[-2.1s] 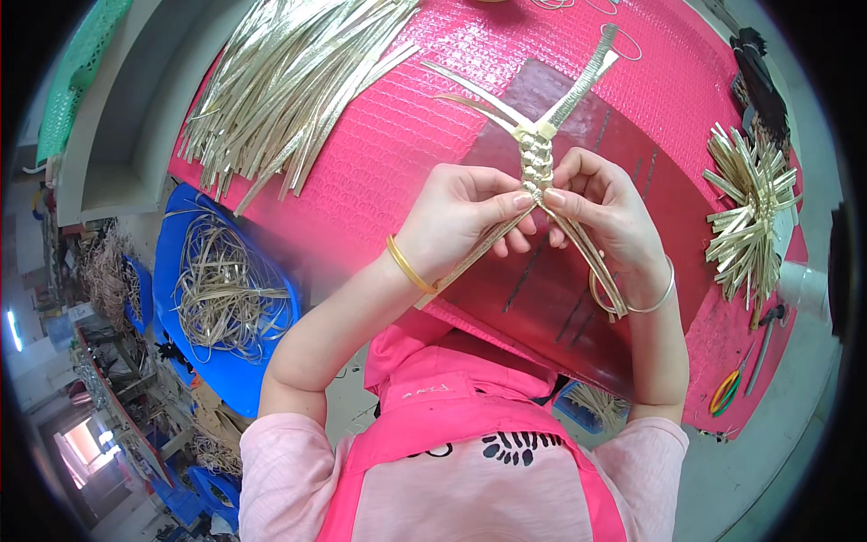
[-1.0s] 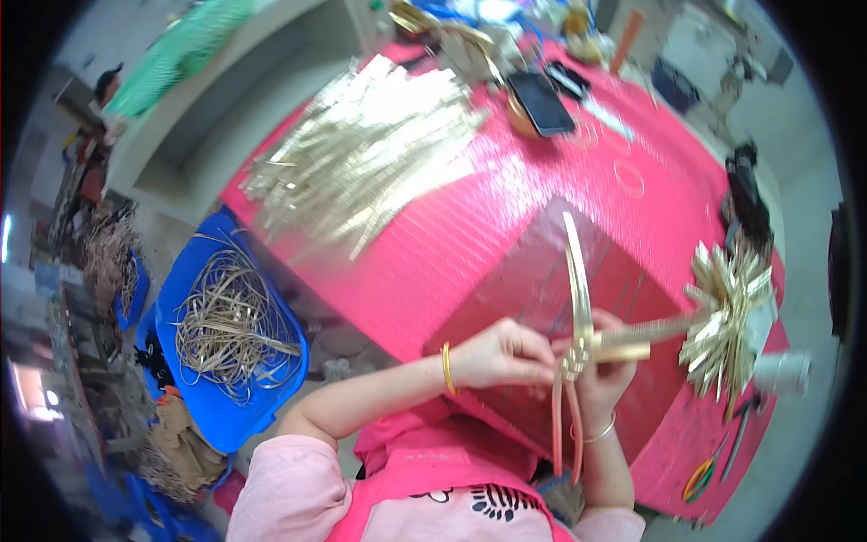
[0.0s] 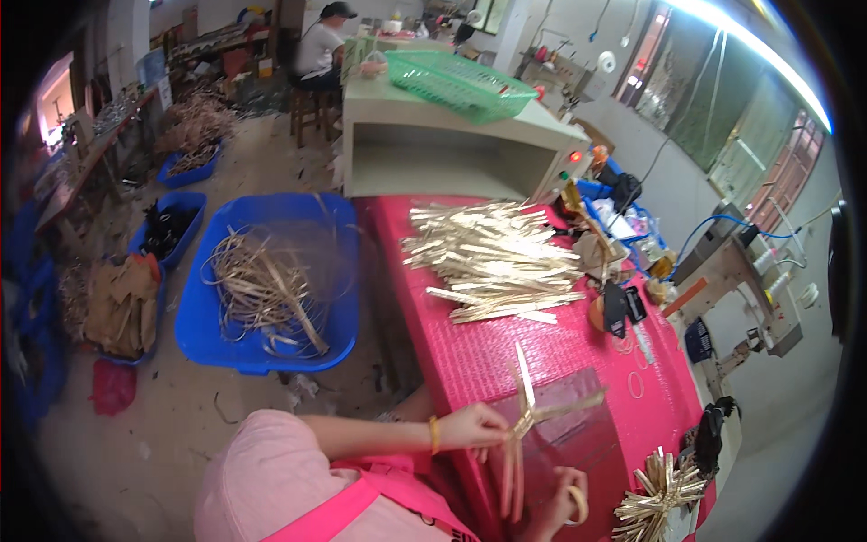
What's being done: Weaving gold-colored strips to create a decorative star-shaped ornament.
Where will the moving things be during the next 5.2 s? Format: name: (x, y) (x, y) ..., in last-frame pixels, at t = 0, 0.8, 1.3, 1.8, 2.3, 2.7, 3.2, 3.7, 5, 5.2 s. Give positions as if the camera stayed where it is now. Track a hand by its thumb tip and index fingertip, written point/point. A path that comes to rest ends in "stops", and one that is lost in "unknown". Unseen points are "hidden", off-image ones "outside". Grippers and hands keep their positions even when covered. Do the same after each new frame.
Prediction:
woven gold strip ornament: (522, 425) (590, 383) (587, 384) (591, 391) (589, 405) (596, 409) (584, 383) (578, 377) (566, 418) (566, 419)
thin yellow tape roll: (576, 505) (592, 432) (587, 430) (585, 442) (589, 435) (590, 437) (594, 438) (584, 449) (600, 460) (585, 461)
left hand: (508, 437)/(511, 442) (575, 397)/(578, 406) (570, 397)/(577, 400) (577, 396)/(585, 401) (566, 396)/(569, 399) (575, 407)/(574, 408) (568, 400)/(572, 398) (574, 395)/(578, 395) (548, 418)/(550, 423) (554, 421)/(555, 425)
right hand: (561, 474)/(568, 464) (583, 405)/(577, 408) (577, 399)/(573, 405) (578, 418)/(576, 411) (576, 412)/(576, 411) (579, 417)/(580, 414) (571, 406)/(575, 411) (585, 418)/(581, 417) (591, 439)/(584, 432) (565, 439)/(569, 421)

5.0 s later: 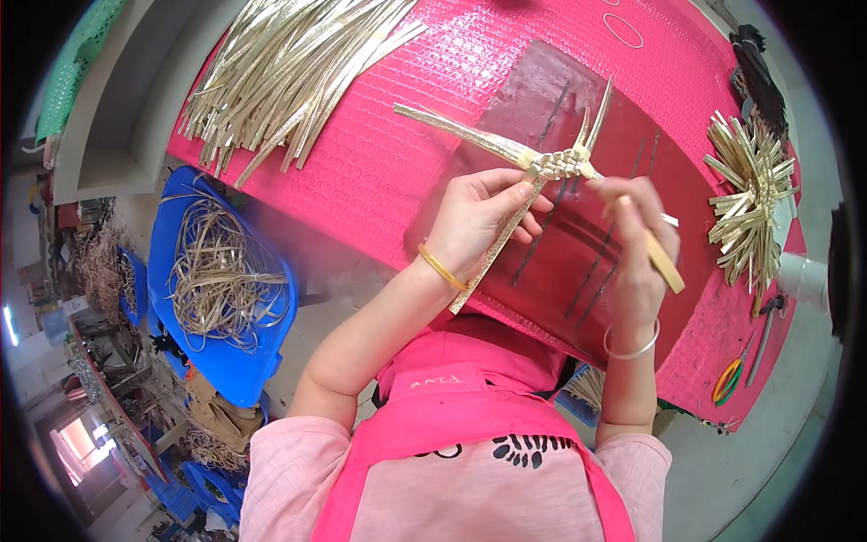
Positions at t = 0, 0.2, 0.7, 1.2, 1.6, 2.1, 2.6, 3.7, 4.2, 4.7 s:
woven gold strip ornament: (558, 164) (558, 171) (567, 170) (612, 186) (595, 215) (579, 156) (573, 164) (642, 142) (714, 168) (758, 188)
thin yellow tape roll: (656, 255) (630, 252) (619, 240) (624, 276) (627, 256) (627, 247) (628, 238) (633, 219) stops
left hand: (527, 185)/(540, 185) (537, 190)/(548, 187) (537, 198)/(550, 189) (551, 184)/(572, 179) (552, 216)/(548, 181) (560, 188)/(564, 174) (535, 204)/(543, 180) (569, 342)/(579, 321) (618, 220)/(625, 215) (557, 244)/(563, 231)
right hand: (620, 200)/(600, 189) (575, 213)/(564, 174) (556, 193)/(581, 140) (583, 218)/(590, 213) (583, 210)/(577, 207) (571, 201)/(573, 190) (559, 198)/(569, 205) (632, 164)/(617, 154) (706, 188)/(696, 176) (741, 181)/(774, 181)

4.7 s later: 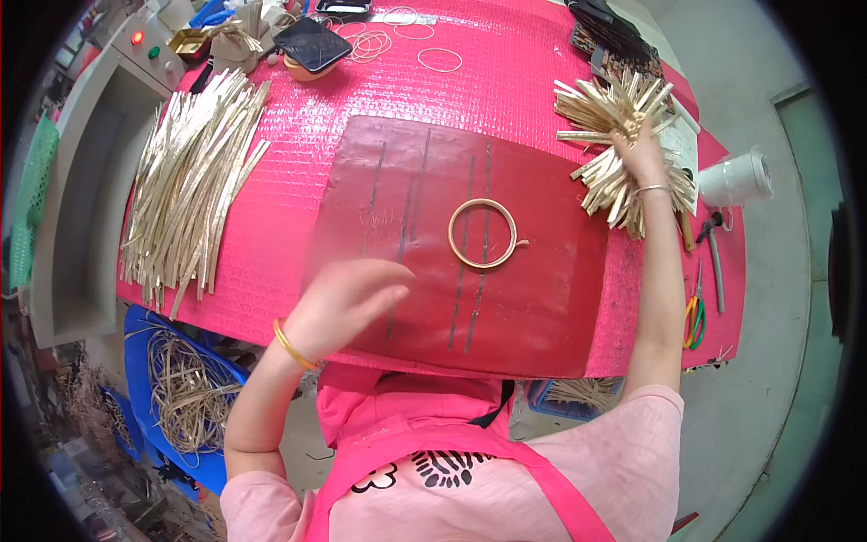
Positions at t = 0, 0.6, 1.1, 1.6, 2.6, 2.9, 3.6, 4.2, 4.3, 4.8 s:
thin yellow tape roll: (482, 233) (482, 233) (532, 198) (540, 200) stops
taped gold strips for a second ornament: hidden hidden hidden (244, 151) (410, 257) (379, 153) (363, 179) (366, 184) (367, 185) (351, 164)
taped pair of gold strips: hidden hidden hidden hidden (255, 160) (299, 170) (336, 187) (336, 190) (336, 188) (336, 162)
left hand: (399, 292)/(406, 278) (287, 236)/(286, 226) (256, 171)/(253, 177) (245, 193)/(240, 191) (254, 152)/(261, 155) (294, 174)/(314, 160) (330, 191)/(336, 188) (332, 198)/(336, 192) (332, 193)/(336, 192) (324, 184)/(310, 160)
right hand: (614, 132)/(650, 112) (628, 124)/(646, 102) (549, 213)/(548, 194) (279, 214)/(276, 218) (409, 238)/(406, 236) (382, 161)/(377, 156) (375, 185)/(365, 178) (372, 200)/(366, 192) (365, 199)/(364, 188) (355, 161)/(355, 159)

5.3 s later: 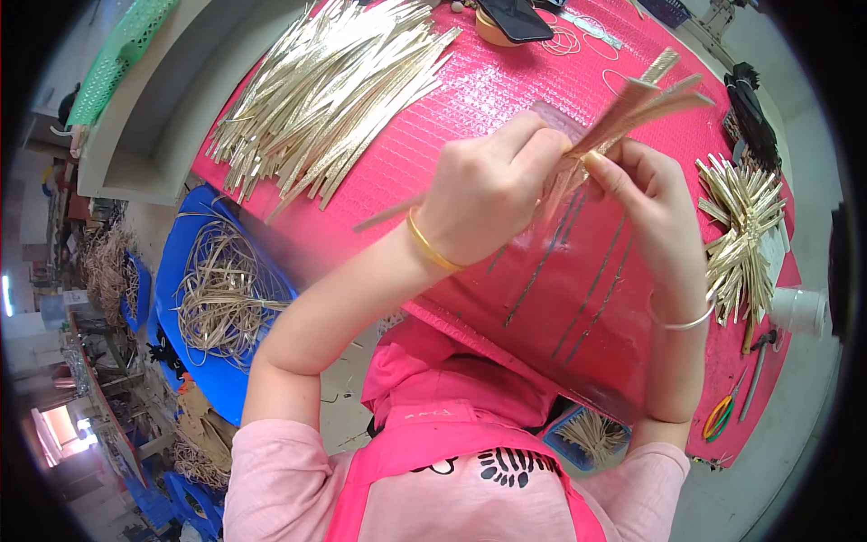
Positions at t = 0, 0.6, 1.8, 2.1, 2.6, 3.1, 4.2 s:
taped gold strips for a second ornament: (580, 160) (578, 139) (601, 168) (595, 168) (580, 169) (585, 152) (582, 172)
taped pair of gold strips: (572, 157) (564, 130) (593, 164) (583, 162) (570, 159) (575, 146) (575, 166)
left hand: (567, 168)/(557, 152) (561, 140)/(535, 139) (583, 177)/(567, 173) (572, 176)/(571, 176) (555, 187)/(554, 174) (576, 158)/(573, 169) (551, 183)/(552, 169)
right hand: (593, 158)/(588, 167) (581, 153)/(592, 146) (600, 189)/(588, 178) (593, 181)/(588, 153) (587, 194)/(579, 185) (586, 179)/(587, 162) (584, 195)/(580, 189)

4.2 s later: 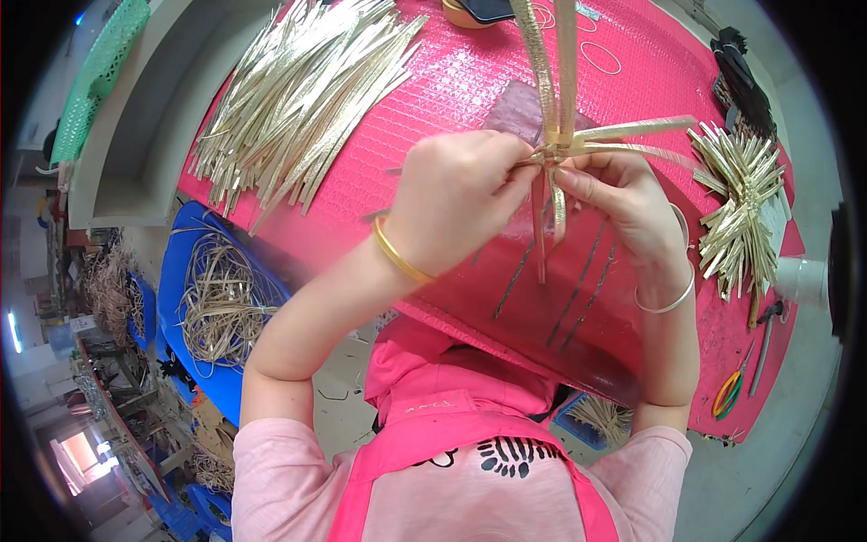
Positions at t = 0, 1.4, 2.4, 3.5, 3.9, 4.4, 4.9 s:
taped gold strips for a second ornament: (558, 152) (531, 135) (550, 164) (524, 159) (515, 153) (525, 149) (542, 164)
taped pair of gold strips: (550, 146) (523, 129) (544, 160) (518, 155) (510, 149) (520, 145) (538, 160)
left hand: (524, 167)/(523, 152) (519, 141)/(521, 160) (521, 196)/(524, 183) (494, 196)/(497, 184) (495, 178)/(488, 179) (525, 166)/(524, 165) (533, 201)/(535, 202)
right hand: (562, 177)/(559, 170) (539, 166)/(545, 145) (551, 183)/(539, 187) (534, 190)/(521, 187) (526, 183)/(529, 171) (540, 165)/(527, 154) (553, 129)/(534, 151)

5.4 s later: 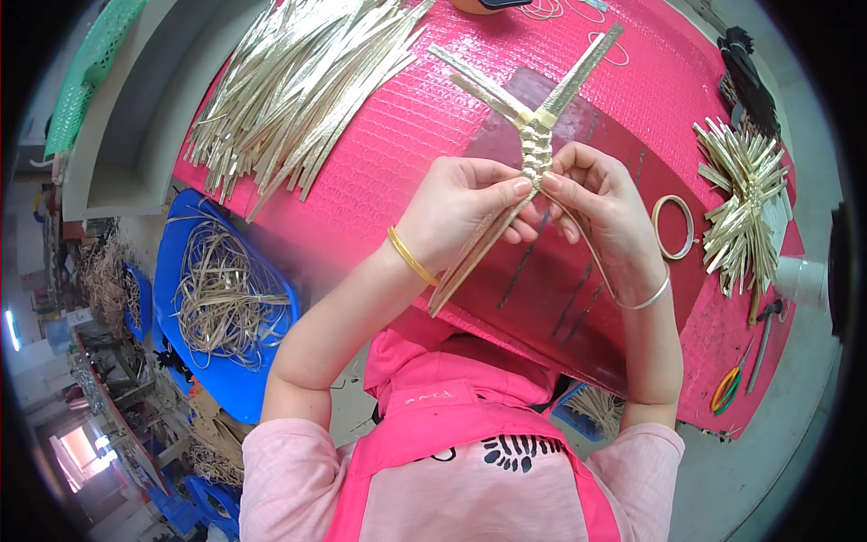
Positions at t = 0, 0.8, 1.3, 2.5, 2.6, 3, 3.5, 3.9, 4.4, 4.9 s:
thin yellow tape roll: (672, 228) (620, 205) (578, 200) (603, 250) (603, 251) (610, 276) (602, 277) (612, 279) (604, 279) (586, 265)
taped gold strips for a second ornament: (536, 152) (562, 233) (550, 234) (529, 168) (530, 171) (558, 191) (573, 198) (564, 210) (547, 188) (538, 197)
taped pair of gold strips: (532, 149) (560, 229) (547, 230) (525, 165) (526, 169) (554, 189) (569, 194) (560, 206) (547, 185) (538, 194)
left hand: (529, 181)/(536, 190) (543, 259)/(557, 252) (521, 265)/(536, 263) (519, 211)/(535, 200) (520, 215)/(535, 202) (529, 223)/(545, 208) (542, 230)/(565, 195) (527, 250)/(529, 235) (516, 257)/(517, 211) (495, 219)/(515, 209)
right hand: (549, 177)/(549, 182) (660, 221)/(655, 206) (584, 211)/(592, 205) (536, 213)/(534, 225) (532, 211)/(530, 224) (535, 225)/(557, 231) (553, 246)/(553, 227) (546, 240)/(547, 234) (531, 230)/(543, 229) (525, 235)/(527, 219)

